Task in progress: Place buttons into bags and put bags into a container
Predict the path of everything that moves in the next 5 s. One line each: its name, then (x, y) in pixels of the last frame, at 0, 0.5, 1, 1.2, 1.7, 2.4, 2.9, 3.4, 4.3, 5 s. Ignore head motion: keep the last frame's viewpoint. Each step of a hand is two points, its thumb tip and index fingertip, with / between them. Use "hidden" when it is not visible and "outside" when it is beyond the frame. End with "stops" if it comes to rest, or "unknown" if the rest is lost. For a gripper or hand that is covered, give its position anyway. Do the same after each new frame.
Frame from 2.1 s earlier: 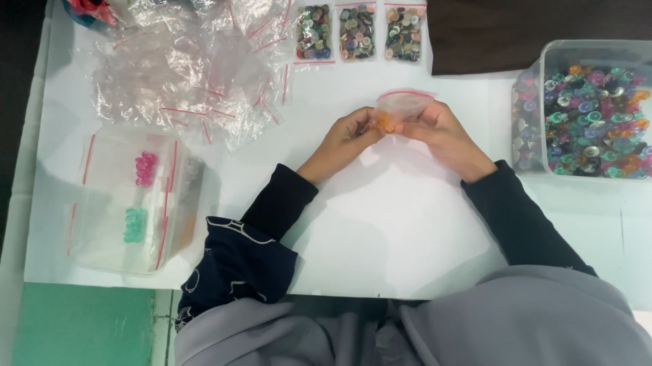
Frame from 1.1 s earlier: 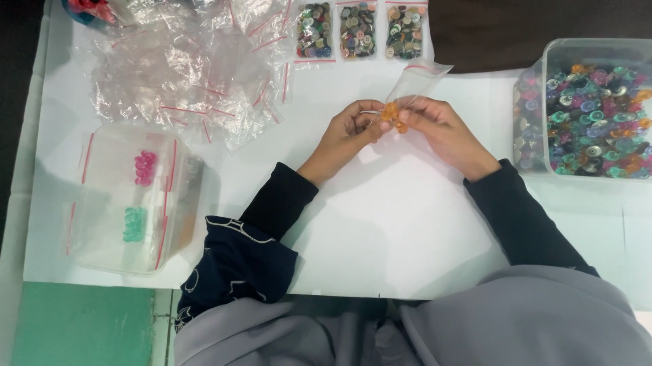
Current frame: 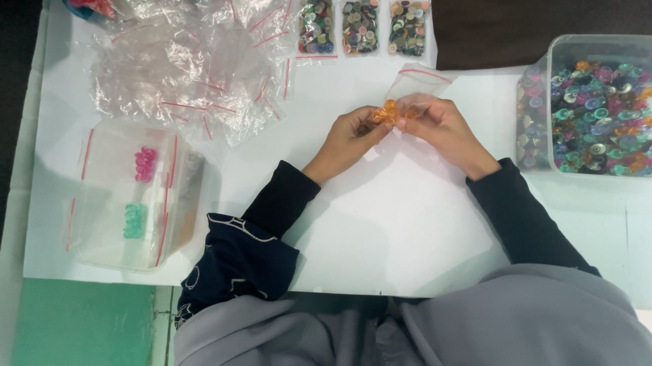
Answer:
left hand: (391, 127)/(394, 119) (394, 128)/(395, 122) (392, 129)/(398, 122) (390, 127)/(395, 122) (396, 128)/(393, 123) (395, 121)/(396, 118) (395, 124)/(397, 119) (394, 126)/(393, 121) (386, 114)/(389, 112) (398, 134)/(396, 123)
right hand: (392, 121)/(390, 116) (400, 116)/(398, 118) (398, 118)/(398, 118) (395, 119)/(394, 118) (397, 115)/(392, 116) (397, 123)/(398, 109) (396, 130)/(397, 108) (409, 112)/(405, 101) (397, 119)/(394, 106) (400, 118)/(394, 111)

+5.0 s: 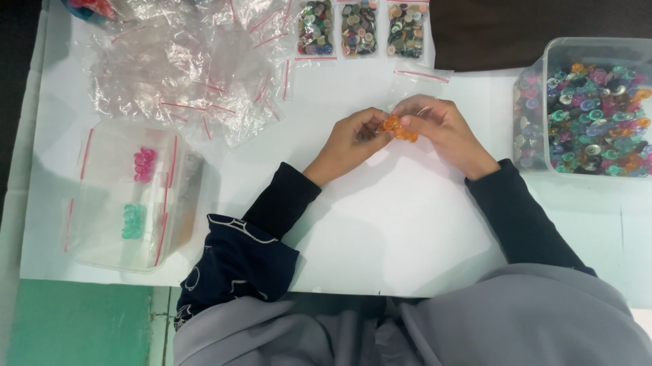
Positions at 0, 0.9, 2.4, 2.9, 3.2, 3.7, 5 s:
small zip bag of orange buttons: (413, 105) (418, 109) (397, 101) (388, 104) (383, 106) (388, 104) (390, 102)
left hand: (396, 134)/(394, 123) (394, 133)/(395, 124) (396, 134)/(386, 106) (397, 135)/(388, 117) (393, 133)/(390, 121) (398, 139)/(392, 124) (394, 126)/(393, 115)

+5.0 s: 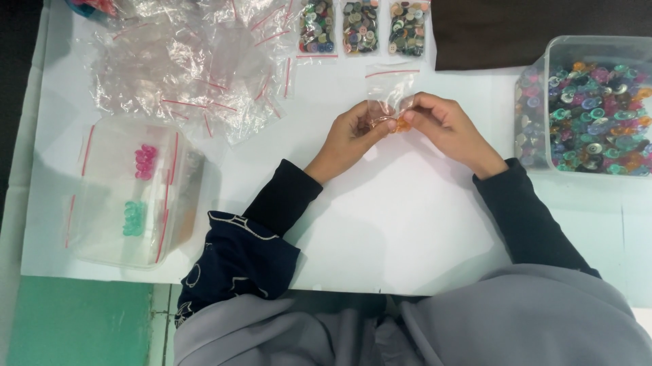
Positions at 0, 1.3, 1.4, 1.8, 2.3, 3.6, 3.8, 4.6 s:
small zip bag of orange buttons: (391, 100) (383, 102) (383, 103) (408, 83) (411, 85) (394, 130) stops
left hand: (394, 124)/(394, 113) (392, 120)/(387, 119) (392, 120)/(390, 115) (396, 126)/(390, 107) (393, 121)/(391, 108) (396, 144)/(394, 127) (384, 125)/(386, 122) (381, 109)/(378, 117)
right hand: (406, 113)/(399, 119) (395, 132)/(393, 108) (392, 136)/(391, 107) (402, 119)/(401, 104) (404, 119)/(407, 103) (401, 129)/(400, 114) (406, 118)/(404, 112) (413, 108)/(416, 111)

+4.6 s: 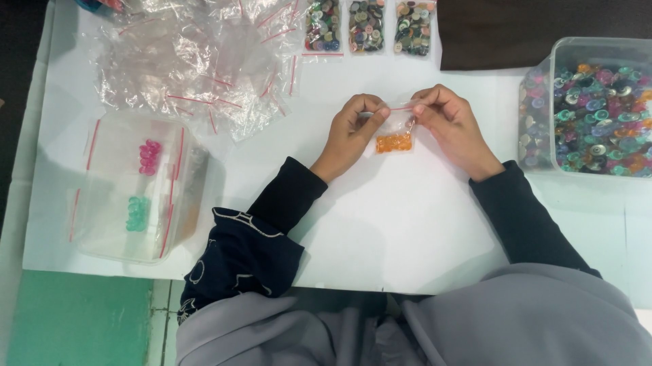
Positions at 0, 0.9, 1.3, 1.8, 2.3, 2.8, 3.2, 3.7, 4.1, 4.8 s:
small zip bag of orange buttons: (395, 126) (392, 134) (396, 134) (392, 132) (391, 132) (392, 133) (393, 132) (393, 136) (392, 139) (347, 145)
left hand: (385, 108)/(381, 115) (385, 109)/(383, 116) (386, 111)/(381, 122) (389, 110)/(382, 116) (384, 105)/(375, 121) (386, 108)/(377, 122) (389, 110)/(378, 121) (396, 114)/(388, 115) (396, 118)/(388, 122) (345, 147)/(340, 142)
right hand: (417, 107)/(419, 110) (412, 111)/(416, 115) (414, 108)/(415, 111) (413, 109)/(417, 118) (412, 109)/(416, 118) (416, 110)/(415, 115) (417, 110)/(414, 113) (410, 110)/(409, 117) (408, 111)/(407, 118) (351, 138)/(349, 137)

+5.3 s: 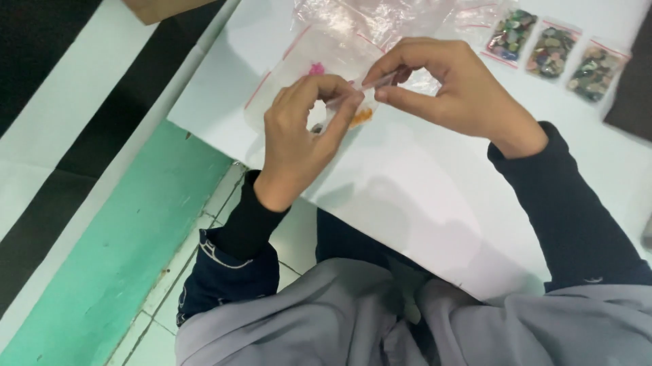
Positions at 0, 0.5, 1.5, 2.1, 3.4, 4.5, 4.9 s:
small zip bag of orange buttons: (354, 104) (284, 77) (293, 92) (298, 96) (298, 96) hidden hidden
left hand: (358, 97)/(349, 98) (273, 82)/(262, 92) (269, 85)/(259, 69) (291, 86)/(271, 67) (543, 184)/(545, 170) outside outside
right hand: (374, 94)/(364, 84) (282, 50)/(277, 59) (291, 55)/(275, 44) (299, 61)/(290, 43) (558, 176)/(557, 163) outside outside

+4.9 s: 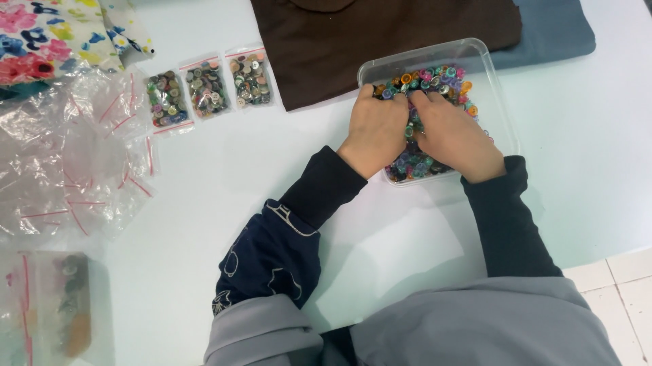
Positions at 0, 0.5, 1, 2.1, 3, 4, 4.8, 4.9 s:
dark round button: hidden hidden hidden hidden (411, 91) (286, 159) stops
dark round button: hidden hidden hidden hidden (423, 93) (291, 184) (305, 147) (306, 147)
left hand: (395, 130)/(397, 114) (403, 112)/(407, 102) (392, 110)/(418, 79) (403, 118)/(401, 119) (406, 95)/(423, 89) (282, 165)/(283, 159) stops
right hand: (413, 133)/(415, 108) (431, 103)/(416, 81) (424, 90)/(423, 82) (417, 126)/(415, 113) (427, 88)/(418, 92) (294, 193)/(290, 186) (306, 159)/(306, 148) (306, 157)/(306, 147)

